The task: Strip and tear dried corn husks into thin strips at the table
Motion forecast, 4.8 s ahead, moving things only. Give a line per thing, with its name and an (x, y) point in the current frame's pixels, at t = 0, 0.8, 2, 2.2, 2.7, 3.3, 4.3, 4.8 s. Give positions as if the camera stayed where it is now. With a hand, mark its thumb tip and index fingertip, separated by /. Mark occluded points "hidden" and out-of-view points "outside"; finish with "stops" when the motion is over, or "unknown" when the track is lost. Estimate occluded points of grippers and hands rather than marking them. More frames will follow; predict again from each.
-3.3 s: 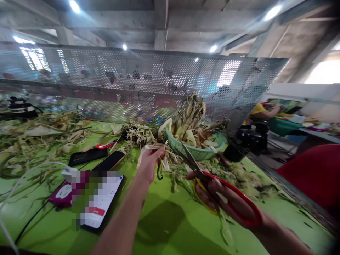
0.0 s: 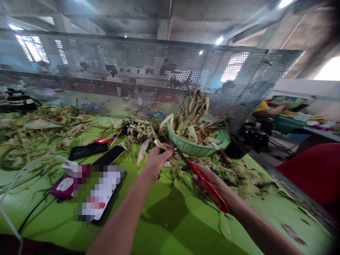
red and yellow handled scissors: hidden (189, 150) (202, 152) (204, 151) (202, 152) (200, 169) stops
dried corn husk piece: (163, 148) (172, 151) (177, 153) (177, 154) (165, 148) (163, 149) (164, 148) (168, 147)
left hand: (174, 150)/(172, 150) (178, 160)/(176, 150) (180, 153)/(178, 154) (178, 152)/(176, 154) (167, 146)/(164, 146) (167, 146)/(165, 146) (167, 146)/(165, 148) (170, 147)/(171, 148)

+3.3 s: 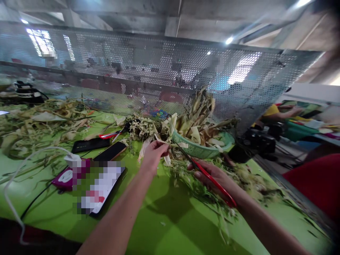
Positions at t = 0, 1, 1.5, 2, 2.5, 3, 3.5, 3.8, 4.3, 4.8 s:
red and yellow handled scissors: (202, 171) (202, 172) (204, 172) (205, 174) (203, 173) (204, 173) (213, 190) stops
dried corn husk piece: (165, 148) (166, 147) (170, 146) (178, 152) (178, 151) (173, 150) (174, 153) (172, 152) (175, 151) (173, 154)
left hand: (170, 145)/(167, 145) (170, 145)/(167, 147) (173, 146)/(173, 147) (178, 155)/(179, 154) (180, 155)/(179, 155) (175, 150)/(174, 150) (174, 154)/(174, 153) (174, 152)/(173, 152) (175, 151)/(172, 150) (170, 154)/(170, 155)
right hand: (192, 175)/(188, 170) (193, 179)/(192, 177) (201, 177)/(193, 170) (199, 174)/(188, 172) (196, 174)/(189, 174) (202, 178)/(200, 171) (194, 161)/(188, 156) (176, 156)/(176, 157) (178, 154)/(177, 154) (177, 157)/(176, 159)

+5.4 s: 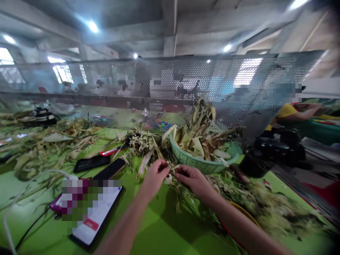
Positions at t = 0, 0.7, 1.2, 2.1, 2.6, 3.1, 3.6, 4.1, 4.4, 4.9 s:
left hand: (171, 167)/(169, 168) (171, 166)/(168, 166) (167, 164)/(166, 165) (170, 169)/(167, 162) (170, 172)/(168, 166) (169, 169)/(166, 164) (169, 169)/(167, 165) (169, 168)/(167, 163) (169, 168)/(167, 163) (169, 172)/(170, 166)
right hand: (173, 174)/(175, 176) (174, 174)/(172, 170) (173, 175)/(176, 177) (174, 177)/(175, 177) (178, 170)/(179, 169) (174, 178)/(174, 180) (174, 176)/(175, 179) (172, 178)/(175, 184) (174, 176)/(172, 174) (178, 171)/(178, 172)

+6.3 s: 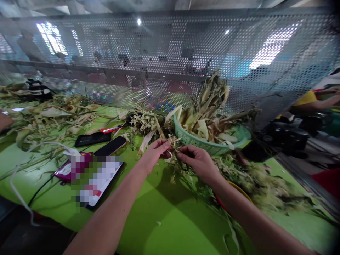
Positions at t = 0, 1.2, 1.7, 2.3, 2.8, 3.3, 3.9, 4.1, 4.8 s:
left hand: (172, 143)/(171, 146) (175, 147)/(173, 151) (175, 148)/(174, 149) (178, 151)/(175, 149) (177, 153)/(176, 152) (177, 152)/(176, 151) (177, 151)/(177, 151) stops
right hand: (177, 154)/(177, 155) (178, 154)/(176, 149) (176, 157)/(177, 156) (179, 151)/(181, 154) (180, 151)/(181, 150) stops

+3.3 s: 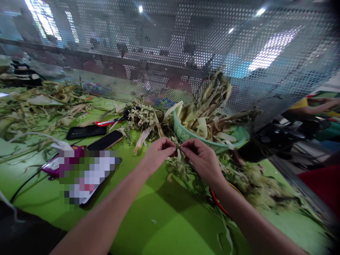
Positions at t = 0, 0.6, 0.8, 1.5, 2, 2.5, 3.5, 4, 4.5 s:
red and yellow handled scissors: (214, 194) (214, 194) (214, 194) (214, 194) (214, 194) (214, 194) (214, 194) (213, 189) (221, 185)
right hand: (182, 148)/(183, 147) (180, 150)/(182, 145) (180, 151)/(181, 146) (182, 149)/(182, 148) (182, 149)/(182, 149) (182, 148)/(182, 147) (185, 145)/(184, 144) (226, 194)/(219, 185) (234, 195)/(224, 176)

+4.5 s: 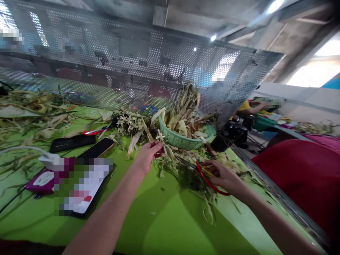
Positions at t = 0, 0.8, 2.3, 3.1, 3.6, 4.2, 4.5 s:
red and yellow handled scissors: (201, 171) (197, 164) (201, 162) (218, 173) stops
left hand: (164, 144)/(162, 145) (169, 146)/(167, 148) (169, 147)/(167, 148) (171, 149)/(169, 149) (172, 150)/(168, 150) (171, 149)/(169, 149) (169, 148)/(167, 146)
right hand: (211, 177)/(202, 164) (194, 174)/(193, 157) (197, 168)/(198, 156) (179, 142)/(176, 137) (171, 138)/(173, 142) (172, 139)/(173, 143) (171, 138)/(170, 142)

